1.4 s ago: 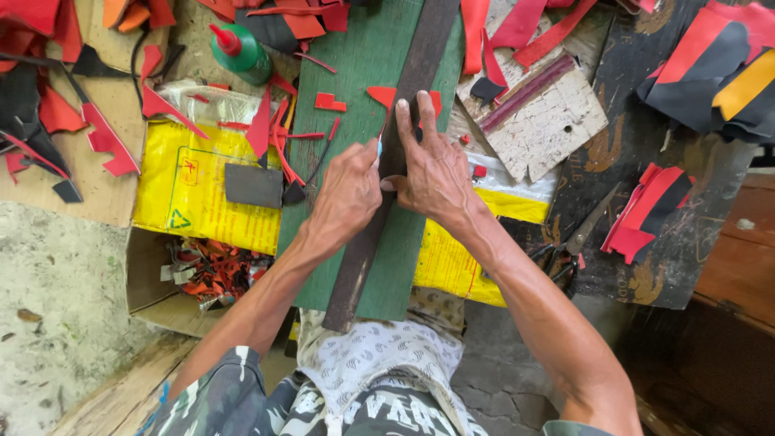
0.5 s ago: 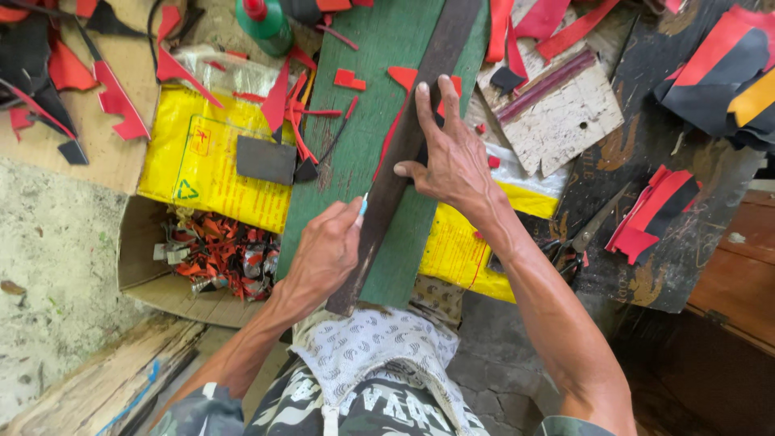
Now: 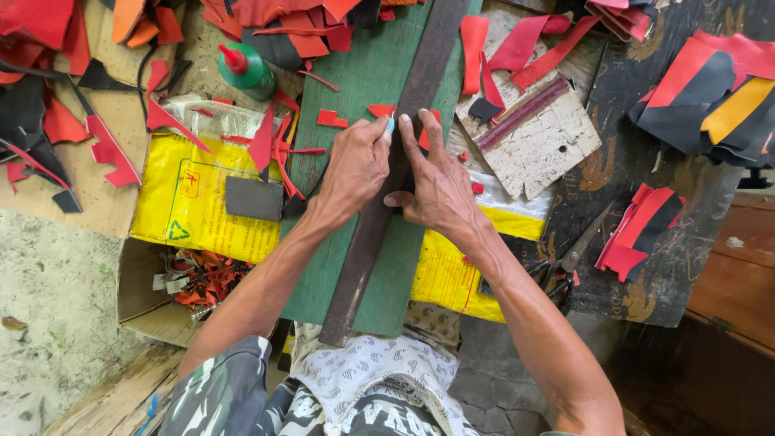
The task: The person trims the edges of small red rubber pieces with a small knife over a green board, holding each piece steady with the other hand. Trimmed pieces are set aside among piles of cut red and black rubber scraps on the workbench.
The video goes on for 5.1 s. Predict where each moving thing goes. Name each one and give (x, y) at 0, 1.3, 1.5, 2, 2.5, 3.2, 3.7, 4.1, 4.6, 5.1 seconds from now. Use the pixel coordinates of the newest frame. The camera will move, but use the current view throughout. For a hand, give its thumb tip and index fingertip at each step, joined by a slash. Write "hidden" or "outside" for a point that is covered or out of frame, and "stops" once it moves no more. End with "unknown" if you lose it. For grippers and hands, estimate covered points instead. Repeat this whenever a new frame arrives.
small light-blue knife: (390, 125) (379, 166) (369, 191) (347, 158) (376, 151) (383, 145) (382, 152) (370, 186) (336, 212) (327, 239)
red and black rubber piece: (429, 131) (427, 137) (427, 136) (424, 135) (411, 165) (428, 132) (429, 131) (429, 130) (409, 196) (413, 179)
thin red rubber offcut strip: hidden hidden hidden hidden hidden hidden hidden hidden (378, 145) (335, 118)
left hand: (386, 132)/(388, 120) (370, 188)/(374, 180) (363, 215)/(367, 204) (352, 170)/(349, 148) (376, 161)/(379, 146) (383, 155)/(386, 152) (380, 162)/(376, 167) (369, 195)/(367, 196) (351, 211)/(343, 198) (349, 240)/(332, 227)
right hand: (391, 207)/(407, 115) (390, 198)/(405, 113) (392, 202)/(405, 118) (388, 195)/(403, 98) (388, 196)/(404, 115) (393, 211)/(398, 137) (396, 207)/(399, 137) (395, 203)/(401, 134) (388, 152)/(401, 105) (392, 93)/(399, 72)

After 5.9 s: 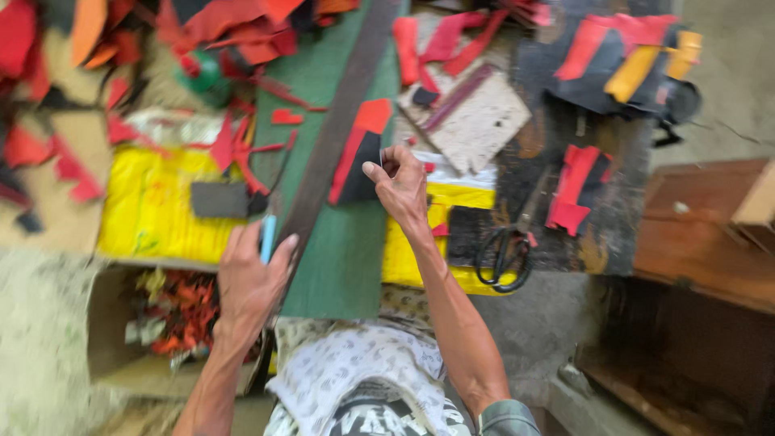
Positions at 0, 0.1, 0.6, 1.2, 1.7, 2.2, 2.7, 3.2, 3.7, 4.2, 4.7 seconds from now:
small light-blue knife: (268, 236) (263, 246) (221, 248) (197, 222) (196, 223) (243, 257) (238, 244) (238, 246) (236, 235) (229, 223) (223, 222)
red and black rubber piece: (361, 151) (398, 144) (595, 69) stops
red and black rubber piece: hidden hidden outside outside outside outside (275, 20) (299, 37) (399, 155) (422, 165) (487, 133)
left hand: (291, 241)/(265, 224) (290, 248)/(266, 233) (213, 246)/(230, 242) (201, 227)/(203, 230) (192, 227)/(203, 237) (238, 235)/(255, 251) (235, 240)/(248, 249) (231, 235)/(253, 244) (234, 255)/(227, 240) (233, 233)/(222, 221) (229, 231)/(217, 221)
right hand: (369, 167)/(384, 163) (417, 151)/(424, 151) (520, 105)/(541, 73) (287, 97)/(284, 63) outside outside outside (343, 54)/(344, 39) (437, 127)/(438, 115) (436, 170)/(444, 166) (466, 175)/(514, 141)

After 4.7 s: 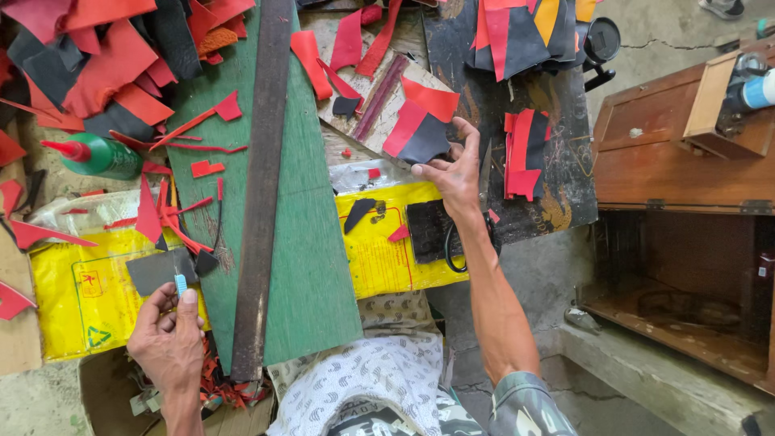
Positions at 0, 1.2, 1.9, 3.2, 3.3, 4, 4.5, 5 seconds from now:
small light-blue knife: (180, 286) (180, 285) (240, 333) (371, 126) (372, 128) (359, 123) (367, 107) (339, 121)
left hand: (189, 293)/(175, 286) (189, 295)/(175, 287) (270, 332)/(230, 329) (386, 136)/(372, 139) (383, 138)/(375, 138) (368, 138)/(361, 131) (369, 118)/(383, 82) (352, 130)/(354, 107)
right hand: (414, 169)/(452, 122) (410, 170)/(433, 146) (415, 166)/(438, 140) (403, 174)/(426, 145) (402, 176)/(426, 144) (399, 177)/(431, 133) (400, 178)/(431, 132) (400, 171)/(432, 126)

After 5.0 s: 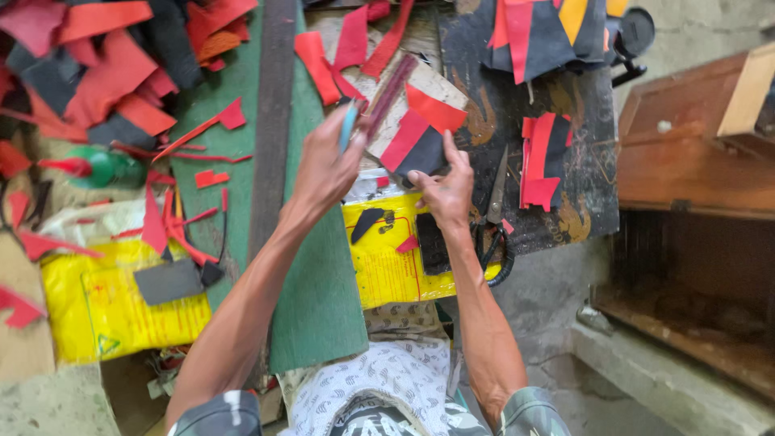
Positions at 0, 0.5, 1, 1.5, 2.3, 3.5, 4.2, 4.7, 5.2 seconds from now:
small light-blue knife: (348, 126) (235, 386) (227, 366) (252, 363) (249, 355) (275, 409) (294, 379) (296, 371) (317, 376)
long dark metal ruler: (269, 179) (280, 175) (281, 172) (281, 177) (288, 181) (278, 185) (276, 179) (268, 184) (282, 171)
red and black rubber piece: (421, 133) (334, 185) (343, 190) (342, 192) (333, 190) (259, 153) (286, 173) (322, 182) (305, 168)
left hand: (361, 136)/(363, 111) (259, 374)/(237, 384) (269, 359)/(230, 363) (290, 359)/(247, 363) (279, 351)/(279, 351) (297, 412)/(310, 405) (318, 370)/(328, 368) (315, 362)/(327, 361) (334, 366)/(344, 357)
right hand: (410, 175)/(445, 129) (352, 228)/(362, 166) (360, 236)/(369, 177) (356, 236)/(359, 189) (345, 230)/(348, 181) (298, 181)/(280, 135) (310, 217)/(289, 168) (343, 225)/(338, 176) (324, 220)/(315, 169)

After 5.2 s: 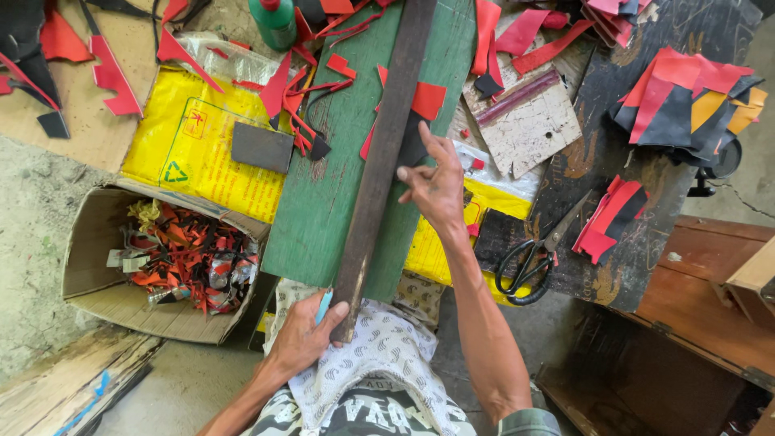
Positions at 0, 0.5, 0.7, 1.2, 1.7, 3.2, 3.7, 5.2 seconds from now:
small light-blue knife: (323, 306) (325, 305) (325, 309) (316, 311) (311, 309) (294, 271) (301, 305) (293, 295)
left hand: (347, 304)/(352, 302) (347, 300)/(341, 281) (345, 304)/(334, 287) (336, 305)/(326, 288) (331, 303)/(324, 286) (319, 270)/(306, 271) (320, 302)/(307, 300) (314, 288)/(302, 309)
right hand: (401, 173)/(419, 124) (402, 171)/(422, 124) (402, 172)/(419, 125) (399, 178)/(417, 109) (399, 182)/(411, 94) (395, 185)/(409, 97) (393, 185)/(408, 97) (402, 171)/(421, 100)

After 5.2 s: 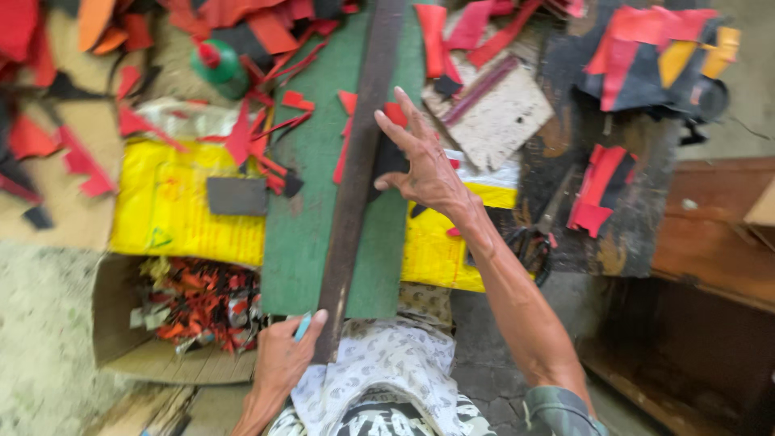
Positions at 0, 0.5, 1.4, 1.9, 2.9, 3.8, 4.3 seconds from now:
small light-blue knife: (303, 326) (297, 325) (271, 327) (263, 331) (254, 343) (256, 340) (265, 333)
long dark metal ruler: (364, 131) (364, 126) (349, 124) (338, 126) (330, 137) (333, 135) (342, 129)
red and black rubber piece: (385, 140) (382, 145) (500, 139) (490, 141) stops
left hand: (322, 315)/(315, 337) (319, 315)/(304, 343) (294, 313)/(288, 316) (285, 317)/(278, 322) (280, 328)/(272, 334) (282, 325)/(275, 331) (290, 320)/(282, 325)
right hand: (383, 185)/(386, 112) (501, 130)/(539, 93) (523, 138)/(551, 130) (510, 143)/(545, 128) (508, 145)/(543, 127) (509, 145)/(543, 124) (512, 145)/(551, 126)

